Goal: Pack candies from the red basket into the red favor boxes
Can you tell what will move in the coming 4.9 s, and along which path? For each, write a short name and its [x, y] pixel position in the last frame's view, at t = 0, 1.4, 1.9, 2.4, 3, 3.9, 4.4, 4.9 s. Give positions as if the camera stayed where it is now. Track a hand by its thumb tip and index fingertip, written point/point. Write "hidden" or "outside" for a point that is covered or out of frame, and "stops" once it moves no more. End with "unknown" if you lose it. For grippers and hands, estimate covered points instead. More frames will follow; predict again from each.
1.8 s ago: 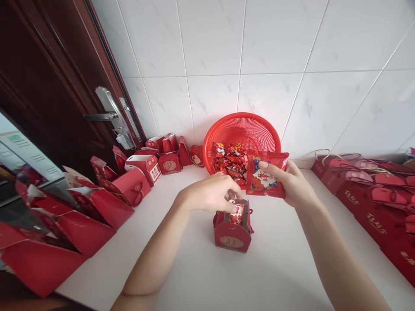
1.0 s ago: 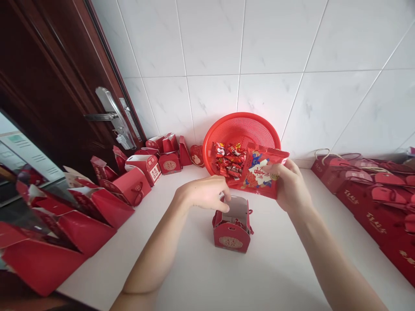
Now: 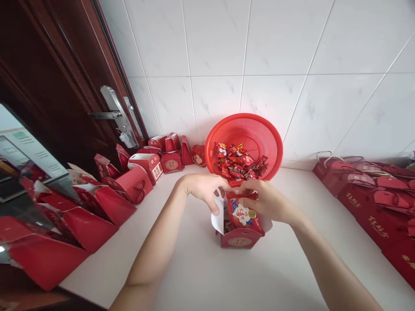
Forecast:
large red snack packet: [244, 214] [236, 216] [239, 217] hidden hidden hidden hidden hidden
left hand: [217, 217]/[239, 200] [220, 218]/[235, 201] [230, 220]/[237, 195] [231, 218]/[234, 206] [230, 217]/[246, 203] [235, 224]/[234, 212] [236, 225]/[234, 209] [235, 218]/[240, 205]
right hand: [243, 199]/[242, 201] [247, 214]/[244, 227] [250, 214]/[243, 211] [254, 214]/[247, 218] [249, 234]/[247, 221] [258, 215]/[251, 207] [251, 201]/[260, 205] [238, 216]/[248, 215]

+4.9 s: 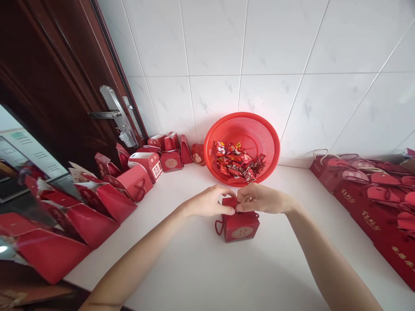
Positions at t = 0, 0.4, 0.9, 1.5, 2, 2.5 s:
red favor box with cord handles and gold emblem: [240, 221] [241, 220] [240, 220] [240, 217] [245, 216] [247, 215]
left hand: [234, 213]/[238, 201] [222, 203]/[231, 192] [222, 195]/[234, 183] [238, 209]/[251, 178] [244, 214]/[242, 198] [244, 214]/[243, 207]
right hand: [236, 211]/[245, 210] [238, 213]/[249, 210] [236, 204]/[244, 205] [239, 195]/[241, 197] [247, 192]/[254, 198] [243, 193]/[250, 191]

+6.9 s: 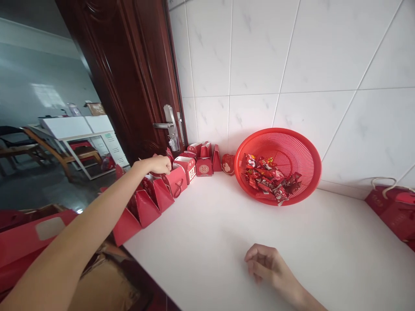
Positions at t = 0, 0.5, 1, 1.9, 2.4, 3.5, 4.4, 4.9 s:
red floral favor box: [160, 192] [161, 192] [161, 191] [264, 232] [261, 235] [256, 234] stops
handful of assorted red wrapped candies: hidden hidden hidden hidden hidden hidden [283, 192] [289, 213]
left hand: [167, 177]/[162, 175] [166, 178]/[162, 178] [166, 176]/[161, 176] [275, 203]/[274, 195] [265, 178]/[269, 185] [266, 185]/[279, 178] [283, 202]/[288, 189] [291, 224]/[296, 207]
right hand: [246, 265]/[247, 265] [245, 269]/[247, 266] [245, 267]/[247, 267] [261, 240]/[263, 220] [277, 238]/[267, 223] [277, 222]/[275, 222] [283, 216]/[282, 216] [289, 212]/[282, 221]

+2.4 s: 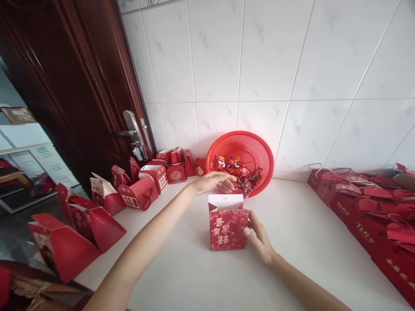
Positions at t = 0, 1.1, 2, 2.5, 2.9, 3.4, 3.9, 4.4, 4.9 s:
handful of assorted red wrapped candies: hidden hidden [250, 187] [253, 204] [251, 209] [250, 211] [250, 211] [251, 210] [252, 207]
left hand: [229, 176]/[235, 182] [235, 182]/[245, 175] [250, 195]/[253, 184] [254, 212]/[258, 197] [233, 180]/[236, 180] [236, 189]/[240, 187] [243, 183]/[246, 186] [242, 180]/[240, 181] [248, 199]/[244, 200]
right hand: [243, 226]/[237, 216] [245, 213]/[244, 214] [249, 207]/[249, 208] [253, 202]/[249, 212] [250, 203]/[249, 215] [247, 206]/[247, 214] [248, 205]/[248, 215] [250, 203]/[249, 213] [251, 202]/[251, 205]

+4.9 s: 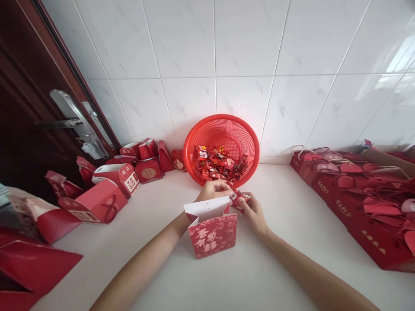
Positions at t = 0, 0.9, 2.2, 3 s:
left hand: [235, 193]/[231, 193] [236, 197]/[238, 191] [230, 167]/[233, 170] [224, 186]/[223, 192]

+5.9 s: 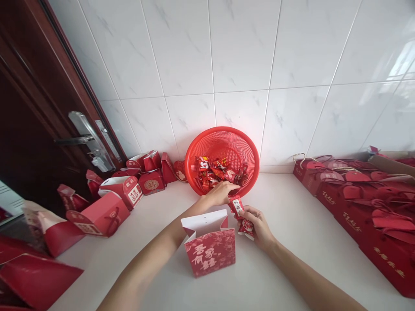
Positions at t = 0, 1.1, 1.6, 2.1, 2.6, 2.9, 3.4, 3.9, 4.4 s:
handful of assorted red wrapped candies: [243, 219] [238, 195] [213, 191] [226, 181] [233, 178] [228, 181] [223, 183] [218, 185] [218, 184]
left hand: [235, 201]/[240, 191] [191, 170]/[189, 168] [191, 172]/[187, 179] [209, 179]/[214, 170] [213, 185]/[221, 177] [216, 189]/[223, 183] [212, 182]/[216, 172] [208, 177]/[211, 177] [208, 176]/[210, 179]
right hand: [239, 211]/[238, 215] [233, 184]/[233, 190] [208, 183]/[211, 187] [220, 176]/[224, 177] [230, 174]/[234, 174] [222, 178]/[225, 179] [219, 179]/[223, 181] [215, 179]/[216, 180] [215, 177]/[218, 177]

